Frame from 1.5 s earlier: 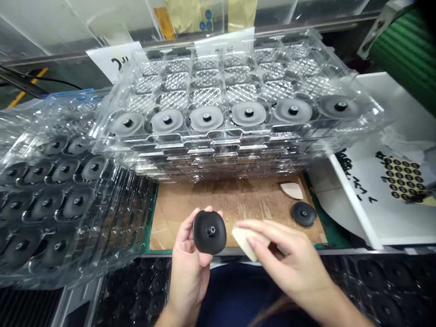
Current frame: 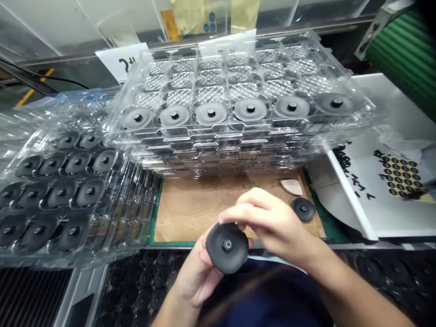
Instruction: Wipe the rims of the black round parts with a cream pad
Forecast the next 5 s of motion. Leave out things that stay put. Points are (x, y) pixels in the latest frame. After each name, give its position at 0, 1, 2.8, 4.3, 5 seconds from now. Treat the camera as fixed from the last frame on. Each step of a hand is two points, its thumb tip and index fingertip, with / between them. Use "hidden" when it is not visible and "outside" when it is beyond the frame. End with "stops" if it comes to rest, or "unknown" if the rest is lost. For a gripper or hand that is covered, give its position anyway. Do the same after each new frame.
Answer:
black round disc with center stud: (227, 247) (241, 261) (255, 272) hidden (230, 216)
cream wedge-shaped pad: (230, 221) hidden hidden hidden (221, 227)
left hand: (211, 254)/(234, 226) (239, 243)/(250, 231) (260, 248)/(286, 265) unknown
right hand: (242, 222)/(221, 224) (251, 247)/(226, 249) (255, 214)/(239, 219) (237, 229)/(218, 232) (239, 226)/(224, 216)

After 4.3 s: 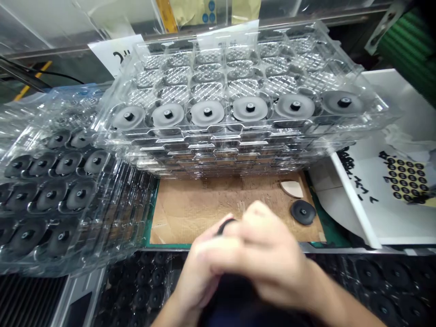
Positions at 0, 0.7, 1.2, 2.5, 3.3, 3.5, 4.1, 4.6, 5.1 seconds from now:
black round disc with center stud: hidden (226, 223) (230, 239) (236, 264) (231, 251) (225, 236) (223, 234) (226, 227) (223, 242)
cream wedge-shaped pad: hidden (212, 237) (246, 236) (201, 246) (211, 227) (199, 240) (265, 222) (203, 233) (224, 206)
right hand: (232, 243)/(211, 244) (234, 237)/(219, 226) (254, 242)/(237, 239) (240, 254)/(213, 258) (246, 241)/(221, 235) (229, 237)/(207, 238) (265, 222)/(256, 212) (236, 255)/(214, 235) (247, 215)/(226, 215)

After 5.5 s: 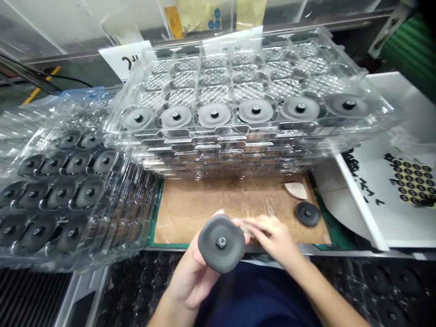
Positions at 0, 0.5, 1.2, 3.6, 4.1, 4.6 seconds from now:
black round disc with center stud: (221, 243) (222, 235) (236, 247) outside outside outside
cream wedge-shaped pad: (247, 228) (244, 221) (225, 221) (255, 207) stops
left hand: (205, 251)/(222, 214) (210, 248)/(218, 212) (236, 247)/(240, 212) outside outside outside
right hand: (251, 228)/(242, 224) (247, 220)/(237, 215) (245, 242)/(226, 224) unknown

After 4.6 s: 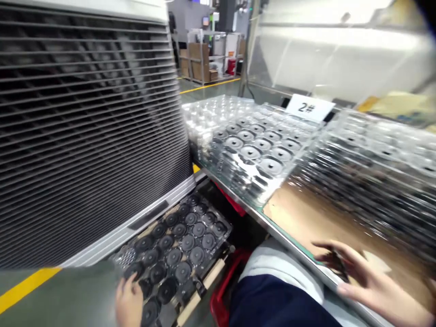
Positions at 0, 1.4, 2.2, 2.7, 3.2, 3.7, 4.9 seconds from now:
black round disc with center stud: (339, 263) outside (362, 220) (376, 221) (410, 229) outside (398, 220)
cream wedge-shaped pad: (377, 263) (377, 263) (372, 256) (382, 246) (396, 249) (424, 256) (346, 260)
left hand: (138, 278)/(138, 272) (400, 257)/(435, 249) (363, 217)/(347, 210) (378, 216)/(363, 212) (428, 234)/(400, 223) outside/(413, 216) (396, 213)/(379, 208)
right hand: (330, 276)/(314, 245) outside/(413, 246) (399, 253)/(382, 247) (402, 237)/(391, 228) outside/(425, 222) outside (367, 260)/(369, 253)

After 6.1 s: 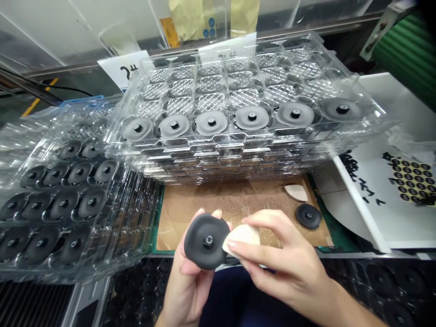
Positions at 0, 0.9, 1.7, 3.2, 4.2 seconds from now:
black round disc with center stud: (207, 242) (221, 242) (216, 231) (221, 234) (237, 283)
cream wedge-shaped pad: (240, 239) (241, 220) (245, 236) (223, 234) (218, 268)
left hand: (199, 244)/(202, 213) (203, 260)/(219, 213) (212, 262)/(205, 209) (214, 237)/(215, 210) (224, 272)/(250, 247)
right hand: (246, 237)/(229, 231) (254, 244)/(234, 233) (251, 253)/(236, 236) (247, 236)/(235, 222) (242, 269)/(219, 277)

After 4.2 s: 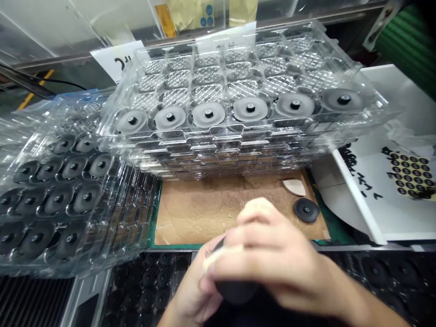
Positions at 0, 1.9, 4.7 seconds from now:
black round disc with center stud: (235, 275) (227, 260) hidden
cream wedge-shaped pad: (215, 261) hidden (220, 234)
left hand: (221, 264)/(248, 241) (218, 257)/(232, 226) unknown
right hand: (240, 261)/(216, 270) (231, 240)/(209, 239) (243, 257)/(216, 252)

